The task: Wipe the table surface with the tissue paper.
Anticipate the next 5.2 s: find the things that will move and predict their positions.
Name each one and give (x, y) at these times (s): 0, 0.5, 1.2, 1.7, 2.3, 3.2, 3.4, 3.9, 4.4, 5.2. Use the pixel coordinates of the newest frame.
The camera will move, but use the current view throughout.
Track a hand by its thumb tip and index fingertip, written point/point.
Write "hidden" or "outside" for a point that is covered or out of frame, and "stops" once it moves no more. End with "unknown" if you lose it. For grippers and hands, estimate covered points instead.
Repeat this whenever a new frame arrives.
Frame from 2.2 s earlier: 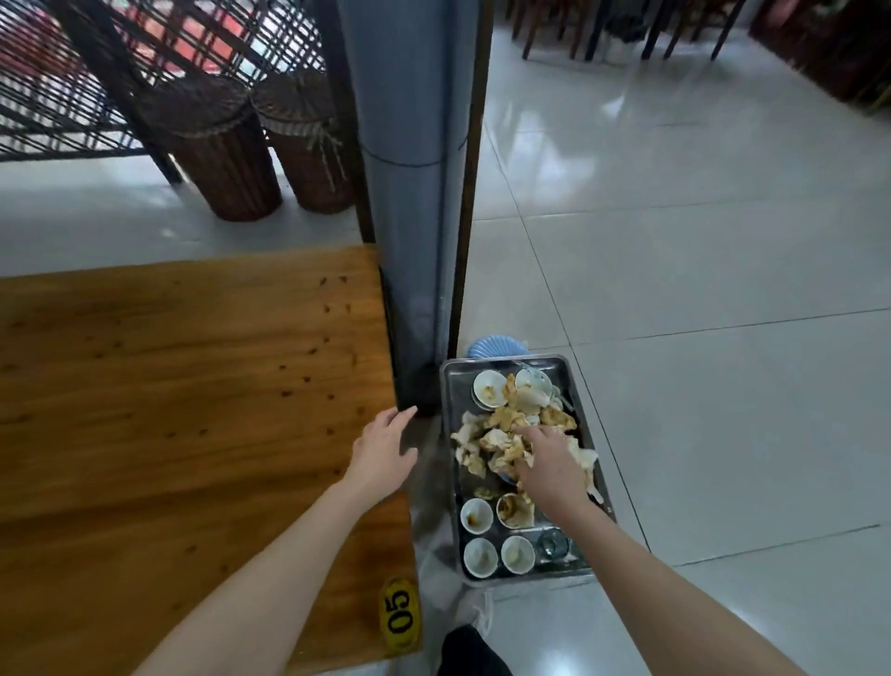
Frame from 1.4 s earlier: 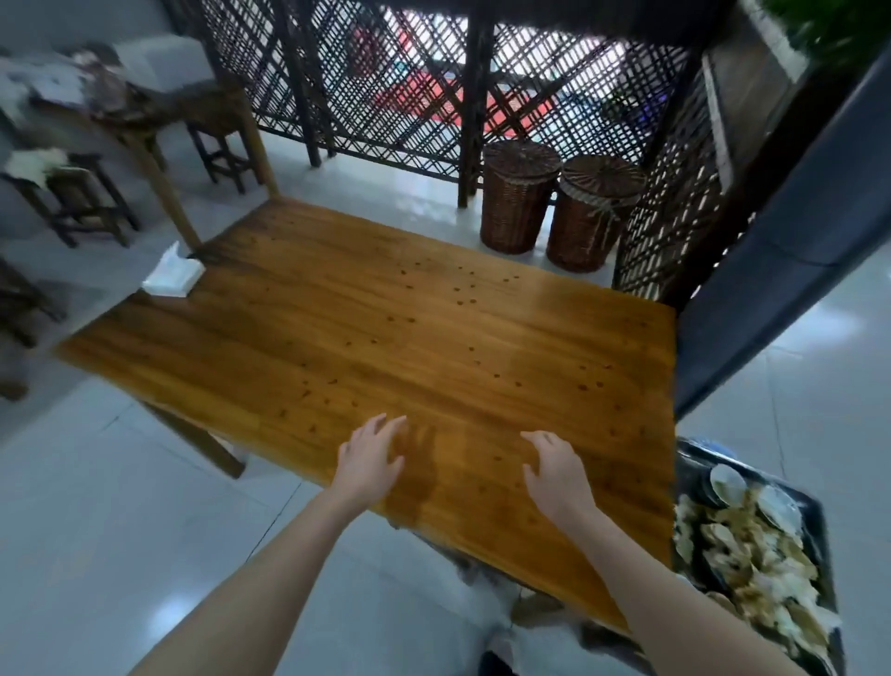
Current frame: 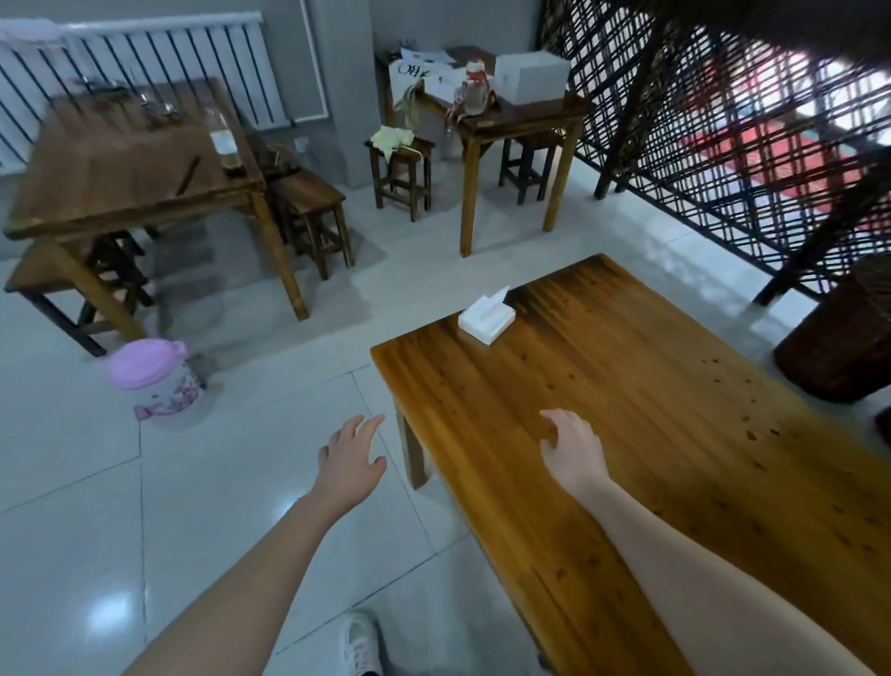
white tissue sheet: (494, 300) (494, 300) (494, 300) (498, 295) (503, 286) (507, 295) (509, 295) (517, 307) (507, 337) (458, 346)
left hand: (382, 450)/(378, 410) (335, 369)/(340, 339) (394, 285)/(398, 264) (413, 290)/(421, 272) (442, 297)/(457, 279) (470, 338)/(494, 305) (475, 335)/(498, 306) (475, 328)/(501, 297) (459, 331)/(490, 295) (426, 339)/(460, 313)
right hand: (546, 435)/(543, 406) (474, 376)/(479, 355) (487, 307)/(495, 294) (485, 299)/(502, 291) (495, 290)/(504, 279) (499, 297)/(508, 288) (510, 294)/(520, 286) (527, 313)/(539, 304) (514, 334)/(529, 320) (467, 351)/(489, 352)

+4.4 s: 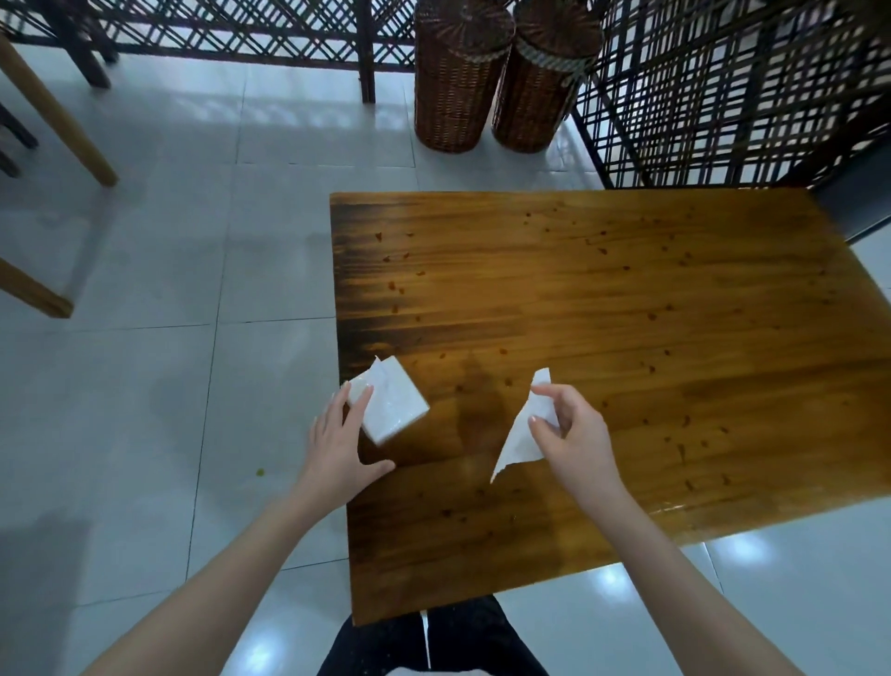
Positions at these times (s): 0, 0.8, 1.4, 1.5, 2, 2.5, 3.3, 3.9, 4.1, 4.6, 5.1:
white tissue sheet: (526, 428) (453, 484) (422, 490) (420, 492) (415, 510) (409, 523) (492, 485) (420, 518) (422, 525) (472, 508) (527, 503)
left hand: (397, 459)/(362, 383) (391, 519)/(365, 443) (370, 551)/(346, 474) (370, 552)/(346, 476) (374, 556)/(354, 480) (373, 560)/(364, 484) (367, 559)/(352, 482) (370, 556)/(353, 483) (372, 555)/(357, 485) (381, 548)/(368, 483) (397, 546)/(385, 481)
right hand: (528, 416)/(529, 389) (487, 481)/(492, 448) (432, 493)/(433, 461) (427, 495)/(427, 462) (431, 529)/(415, 496) (413, 554)/(397, 517) (493, 495)/(487, 474) (430, 539)/(413, 514) (430, 557)/(414, 516) (478, 517)/(469, 500) (536, 500)/(530, 495)

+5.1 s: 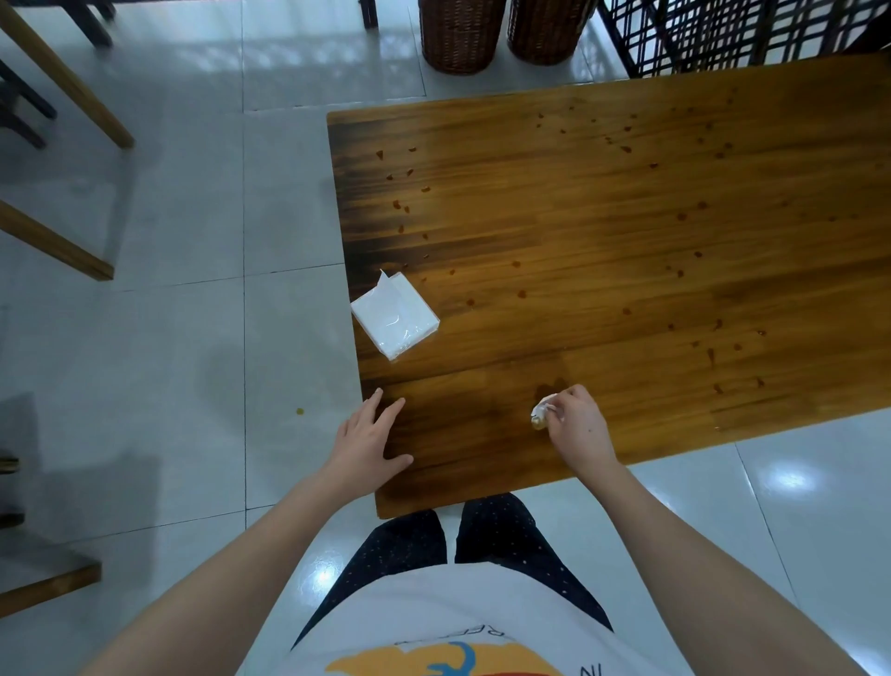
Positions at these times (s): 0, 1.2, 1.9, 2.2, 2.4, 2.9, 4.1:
white tissue sheet: (543, 411) (426, 446) (439, 437) (460, 425) (544, 379) (439, 420) (510, 350)
left hand: (414, 450)/(400, 393) (396, 441)/(380, 386) (392, 439)/(379, 384) (392, 441)/(379, 385) (400, 439)/(385, 383) (400, 409)/(382, 366) (427, 348)/(407, 287)
right hand: (552, 405)/(546, 402) (429, 444)/(426, 435) (444, 437)/(441, 432) (467, 426)/(456, 423) (548, 380)/(542, 369) (442, 420)/(433, 419) (515, 350)/(509, 349)

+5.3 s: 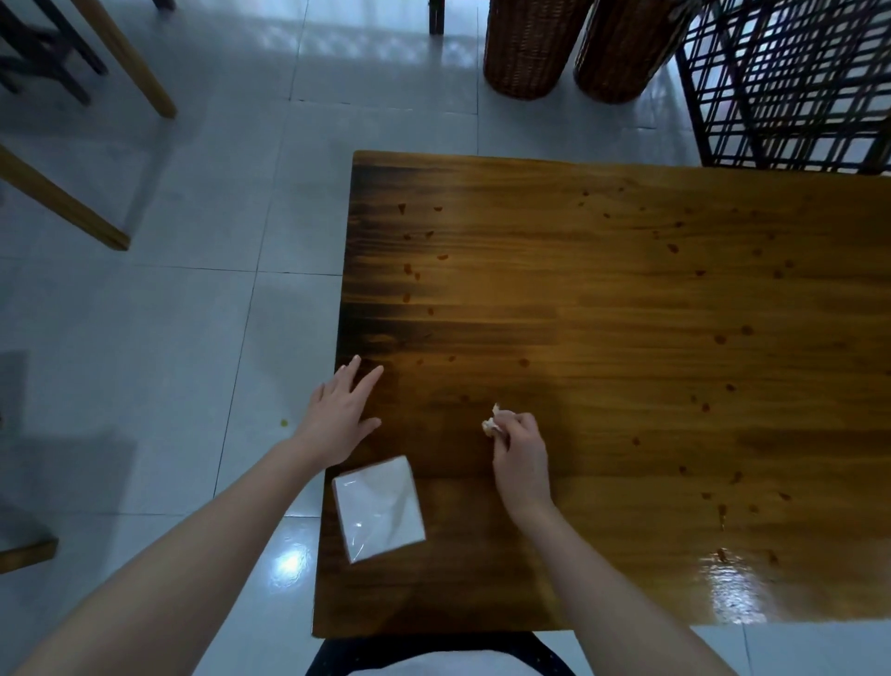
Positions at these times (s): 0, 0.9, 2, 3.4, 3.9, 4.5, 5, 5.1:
white tissue sheet: (494, 422) (521, 379) (462, 371) (395, 340) (407, 325) (412, 279) (407, 251) (413, 255)
left hand: (382, 414)/(378, 360) (369, 414)/(361, 353) (358, 393)/(355, 309) (342, 366)/(327, 290) (350, 353)/(333, 281) (367, 321)/(355, 256) (370, 312)/(366, 247) (371, 312)/(365, 248)
right hand: (497, 431)/(489, 416) (527, 385)/(522, 374) (469, 374)/(462, 358) (398, 335)/(390, 335) (411, 325)/(399, 327) (419, 276)/(409, 276) (413, 246)/(405, 248) (420, 251)/(412, 252)

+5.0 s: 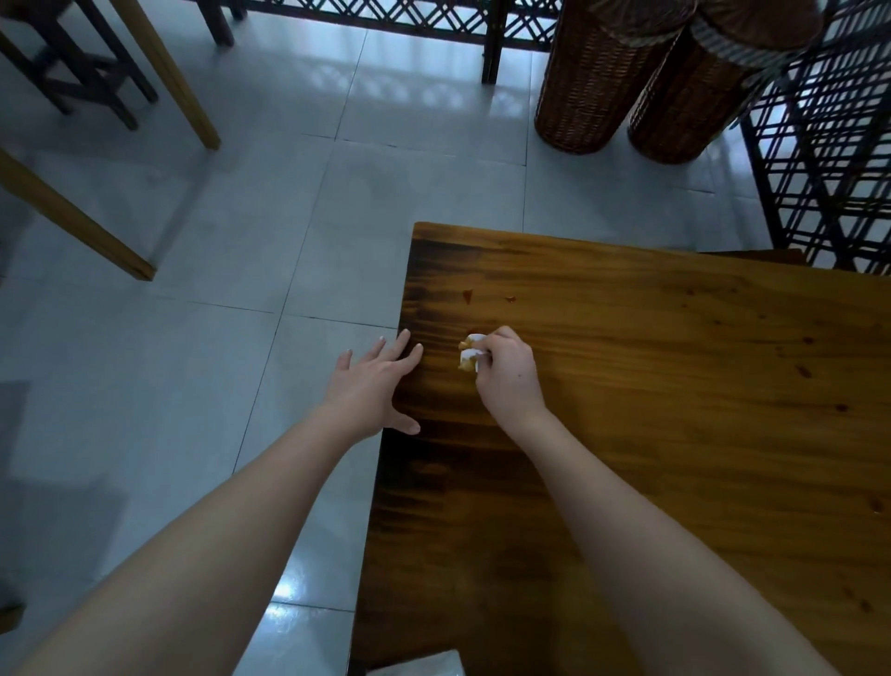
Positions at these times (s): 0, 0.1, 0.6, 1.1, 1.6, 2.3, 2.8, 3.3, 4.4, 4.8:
white tissue sheet: (472, 353) (478, 358) (492, 318) (461, 320) (475, 334) (505, 311) (503, 278) (471, 335) (503, 416) (592, 480)
left hand: (419, 424)/(420, 340) (420, 426)/(419, 341) (420, 426)/(420, 340) (419, 427)/(419, 341) (420, 426)/(420, 341) (416, 426)/(416, 338) (416, 423)/(417, 337) (415, 424)/(416, 337) (425, 422)/(419, 348) (439, 488)/(449, 417)
right hand: (480, 347)/(469, 347) (489, 356)/(477, 354) (506, 313)/(496, 311) (469, 318)/(461, 314) (484, 335)/(474, 326) (518, 313)/(508, 306) (517, 278)/(509, 272) (472, 350)/(461, 339) (514, 416)/(496, 407) (600, 490)/(594, 468)

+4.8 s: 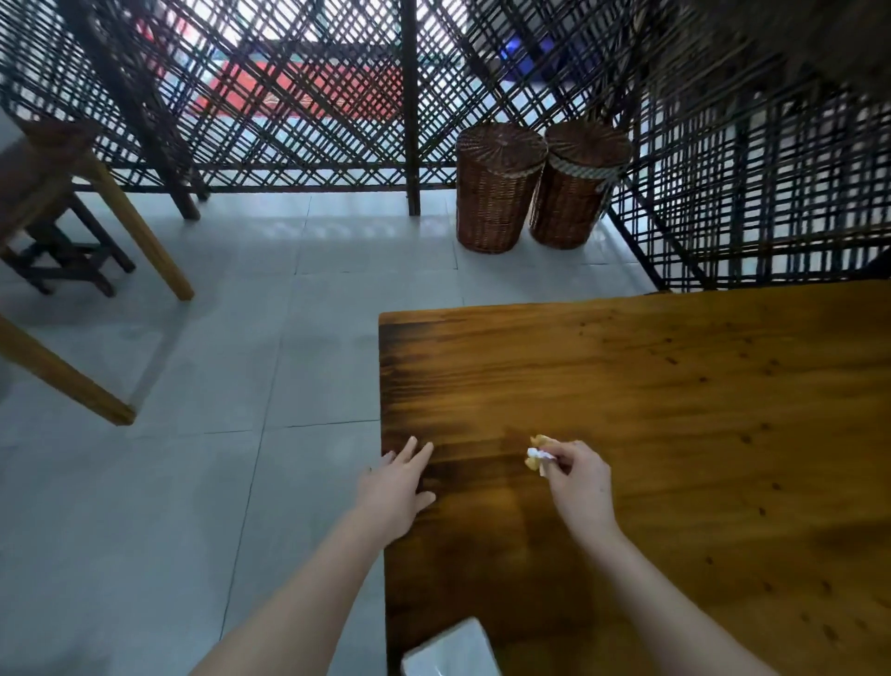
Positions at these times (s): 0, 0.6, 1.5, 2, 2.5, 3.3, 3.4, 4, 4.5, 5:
white tissue sheet: (539, 453) (691, 522) outside outside outside outside outside (868, 609) (775, 629) (802, 583)
left hand: (433, 489)/(430, 437) (523, 536)/(514, 476) outside/(683, 611) outside/(702, 654) outside/(703, 631) outside/(689, 598) (717, 675)/(681, 593) outside/(652, 594) outside/(647, 590) outside/(652, 591)
right hand: (545, 458)/(538, 444) (702, 530)/(696, 512) outside outside outside outside outside (884, 624)/(864, 609) (787, 635)/(765, 626) (813, 588)/(798, 572)

